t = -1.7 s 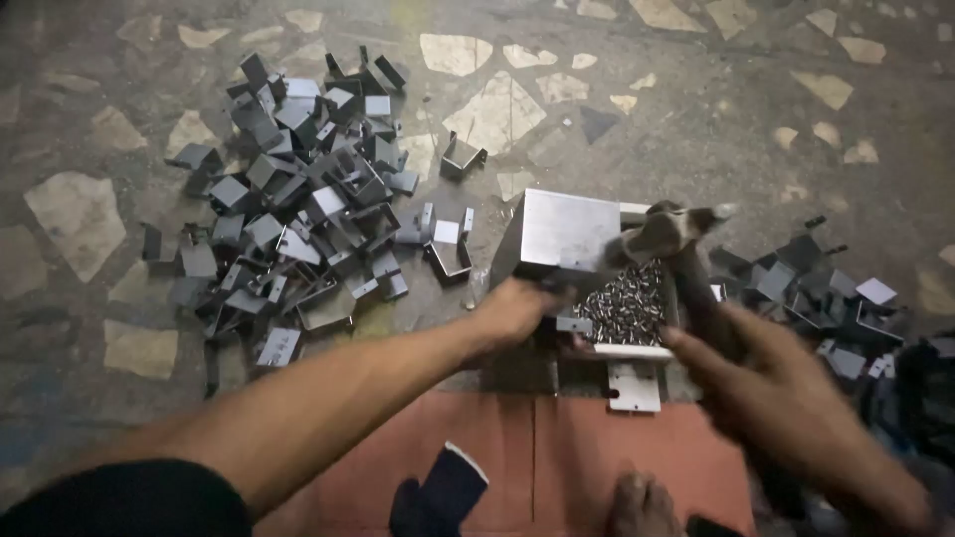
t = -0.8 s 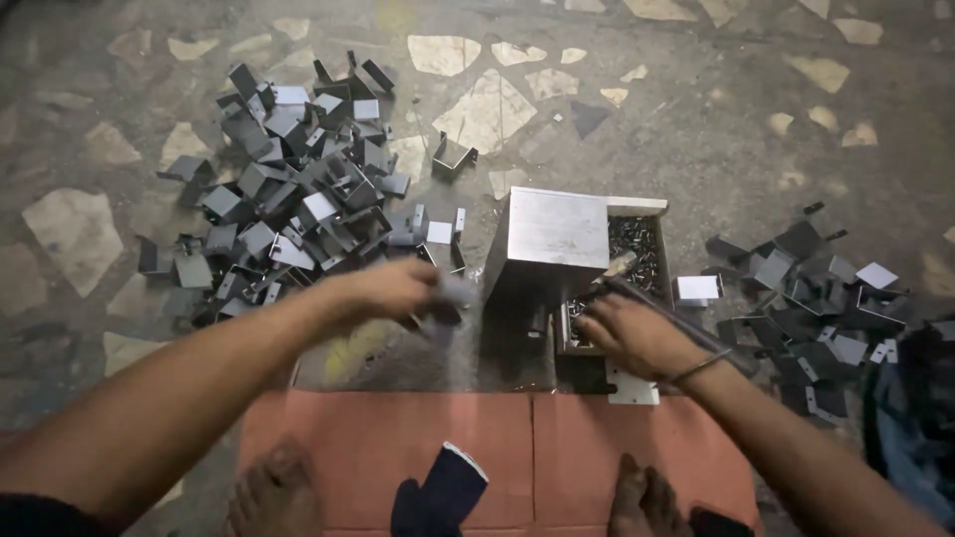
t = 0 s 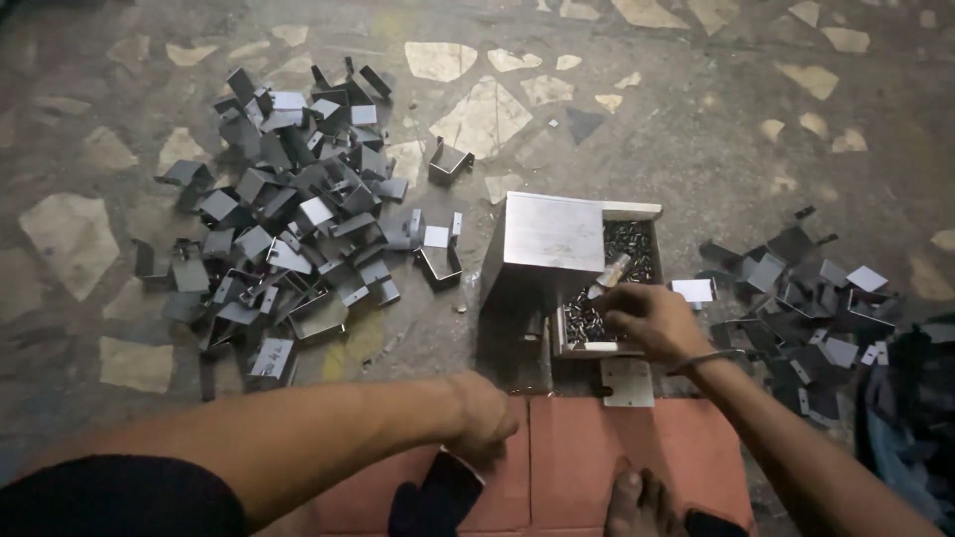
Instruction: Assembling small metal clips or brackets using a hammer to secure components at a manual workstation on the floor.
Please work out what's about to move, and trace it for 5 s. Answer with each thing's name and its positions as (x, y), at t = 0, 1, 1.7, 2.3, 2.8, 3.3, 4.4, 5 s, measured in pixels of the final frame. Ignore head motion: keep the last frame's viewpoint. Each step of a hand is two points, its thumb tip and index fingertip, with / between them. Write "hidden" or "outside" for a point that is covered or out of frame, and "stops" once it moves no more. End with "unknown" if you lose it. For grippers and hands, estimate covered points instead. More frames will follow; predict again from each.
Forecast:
gray U-shaped metal bracket: hidden hidden hidden (804, 320) (820, 296) (570, 312) (562, 290) (561, 292)
left hand: (496, 463)/(488, 441) (464, 433)/(470, 423) (464, 433)/(471, 420) (526, 432)/(514, 421) (532, 432)/(520, 420) (578, 304)/(590, 312) (565, 293)/(567, 294) (561, 294)/(552, 306)
right hand: (609, 316)/(606, 302) (562, 276)/(559, 239) (748, 381)/(744, 355) (804, 326)/(807, 324) (839, 306)/(854, 294) (600, 357)/(589, 332) (583, 271)/(587, 254) (587, 266)/(591, 257)

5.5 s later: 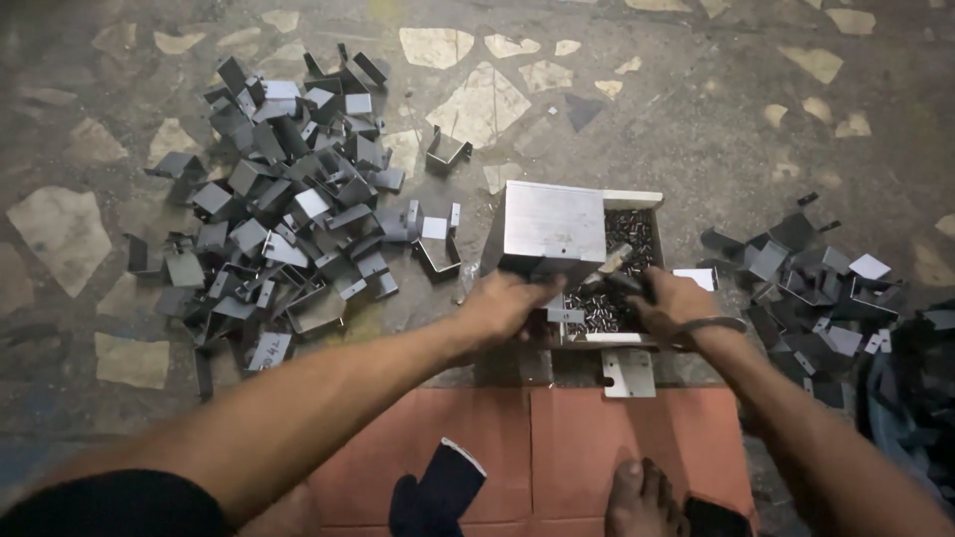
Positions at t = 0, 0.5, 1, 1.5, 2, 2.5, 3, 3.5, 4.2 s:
claw hammer with dark handle: (649, 295) (709, 225) (704, 243) (699, 258) (695, 273) (648, 288) (669, 316) stops
gray U-shaped metal bracket: (560, 283) (561, 286) (562, 284) (562, 283) (561, 291) (566, 304) (577, 315) (554, 299) (555, 294)
left hand: (563, 279)/(540, 315) (553, 294)/(548, 310) (562, 282)/(543, 311) (556, 284)/(541, 307) (552, 302)/(558, 303) (566, 312)/(547, 338) (541, 263)/(554, 314) (542, 288)/(550, 307) (547, 286)/(516, 315)
right hand: (636, 305)/(649, 290) (704, 243)/(688, 245) (626, 467)/(639, 470) (630, 463)/(641, 462) (678, 294)/(701, 287) (639, 292)/(650, 280) (605, 329)/(610, 331) (576, 298)/(577, 308) (574, 325)/(587, 336)

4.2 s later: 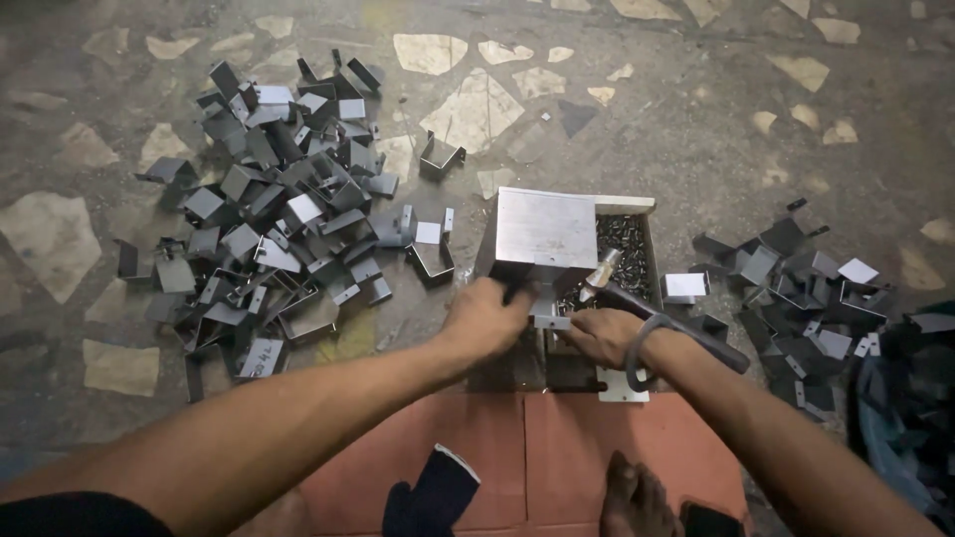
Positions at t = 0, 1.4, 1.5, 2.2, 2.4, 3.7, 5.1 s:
gray U-shaped metal bracket: (548, 295) (548, 323) (548, 323) (553, 324) (555, 306) (548, 288) (554, 288)
small steel rivet: hidden (571, 247) (569, 247) (556, 257) stops
left hand: (540, 287)/(509, 316) (531, 314)/(531, 323) (531, 315)/(531, 322) (535, 317)/(545, 322) (531, 306)/(545, 311) (532, 302)/(533, 319) (543, 283)/(527, 319)
right hand: (566, 326)/(580, 336) (589, 252)/(582, 229) (587, 253)/(580, 235) (561, 271)/(555, 244) (583, 260)/(580, 248) (564, 269)/(560, 247) (666, 305)/(690, 319)

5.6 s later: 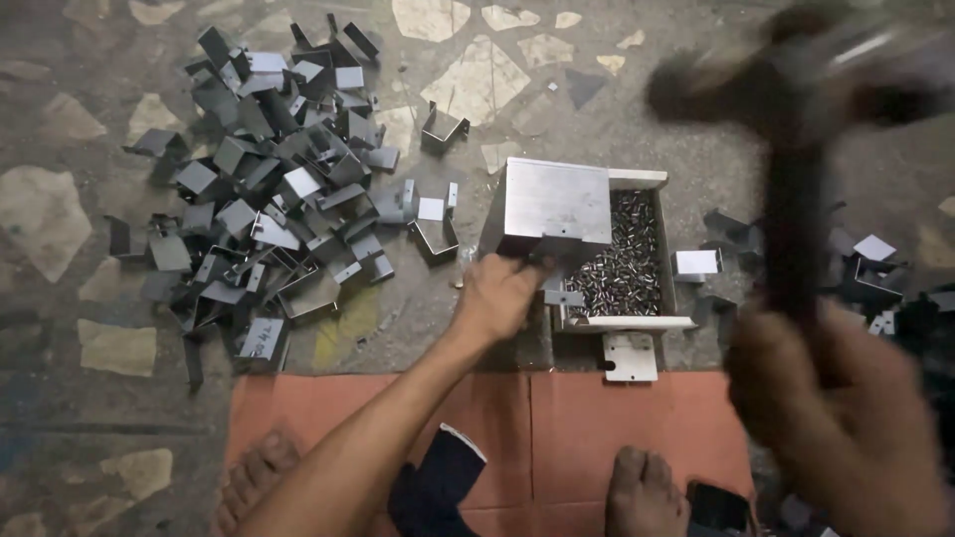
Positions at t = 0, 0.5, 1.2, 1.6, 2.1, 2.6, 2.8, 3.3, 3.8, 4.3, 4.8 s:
claw hammer with dark handle: (795, 209) hidden hidden (718, 275) (647, 300) (672, 312) stops
gray U-shaped metal bracket: (560, 267) (562, 267) (561, 268) (560, 273) (443, 287) hidden hidden hidden hidden hidden hidden
dark U-shaped metal bracket: (434, 242) (434, 242) (434, 242) (434, 242) (434, 242) (434, 242) (428, 252) (424, 259) stops
gray U-shaped metal bracket: hidden hidden hidden hidden hidden hidden hidden hidden (865, 318) (842, 237) hidden
left hand: (538, 280)/(546, 270) (536, 282)/(548, 275) (540, 270)/(536, 289) (551, 272)/(538, 298) (440, 308)/(458, 325) (461, 288)/(461, 284) (438, 277)/(438, 249) (428, 282)/(426, 267) (432, 295)/(421, 277) (438, 292)/(426, 273) (437, 283)/(423, 258)
right hand: (751, 325)/(741, 344) (627, 468)/(641, 449) (604, 485)/(610, 451) (714, 344)/(699, 352) (641, 313)/(646, 284) (614, 490)/(620, 460) (705, 449)/(715, 427) (847, 346)/(856, 352) (840, 343)/(857, 331) (836, 256)/(842, 245) (731, 281)/(760, 285)

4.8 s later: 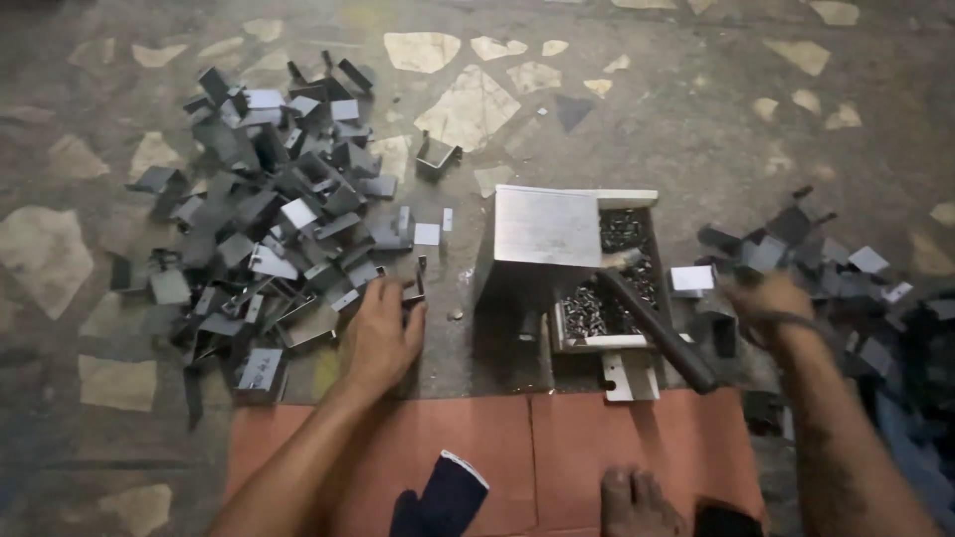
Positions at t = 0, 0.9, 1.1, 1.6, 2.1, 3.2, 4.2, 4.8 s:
gray U-shaped metal bracket: hidden (506, 317) (539, 296) (542, 292) (541, 294) (533, 311) (545, 293) (543, 287)
small steel rivet: hidden hidden hidden hidden (596, 281) (551, 254) stops
left hand: (422, 305)/(408, 280) (501, 301)/(511, 313) (527, 297)/(521, 309) (530, 284)/(526, 309) (528, 285)/(523, 307) (526, 300)/(527, 297) (530, 289)/(536, 298) (530, 291)/(535, 304)
right hand: (718, 285)/(748, 287) (601, 289)/(583, 309) (563, 322)/(572, 317) (585, 309)/(577, 297) (601, 283)/(609, 280) (556, 269)/(560, 255) (577, 261)/(572, 243) (561, 267)/(564, 247)

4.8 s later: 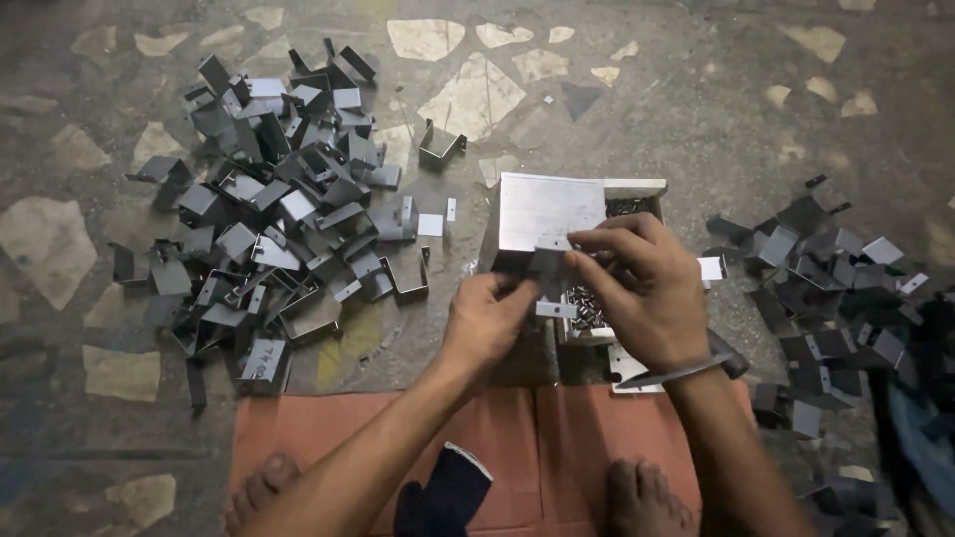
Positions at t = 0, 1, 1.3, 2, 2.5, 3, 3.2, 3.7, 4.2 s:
claw hammer with dark handle: hidden (656, 298) (701, 232) (714, 242) (724, 251) (645, 304) (664, 316) stops
gray U-shaped metal bracket: (552, 277) (554, 277) (552, 279) (550, 276) (553, 279) (549, 289) (537, 290) (547, 281) (547, 292)
left hand: (538, 282)/(542, 296) (540, 277)/(529, 295) (543, 274)/(531, 292) (541, 273)/(528, 284) (540, 271)/(528, 272) (546, 292)/(553, 295) (541, 298)/(521, 285) (517, 282)/(538, 302) (528, 282)/(516, 306)
right hand: (573, 257)/(576, 237) (650, 307)/(669, 295) (723, 273)/(711, 287) (686, 361)/(688, 346) (746, 321)/(728, 327) (650, 327)/(667, 297) (627, 299)/(588, 308) (568, 275)/(558, 231) (578, 308)/(582, 305)

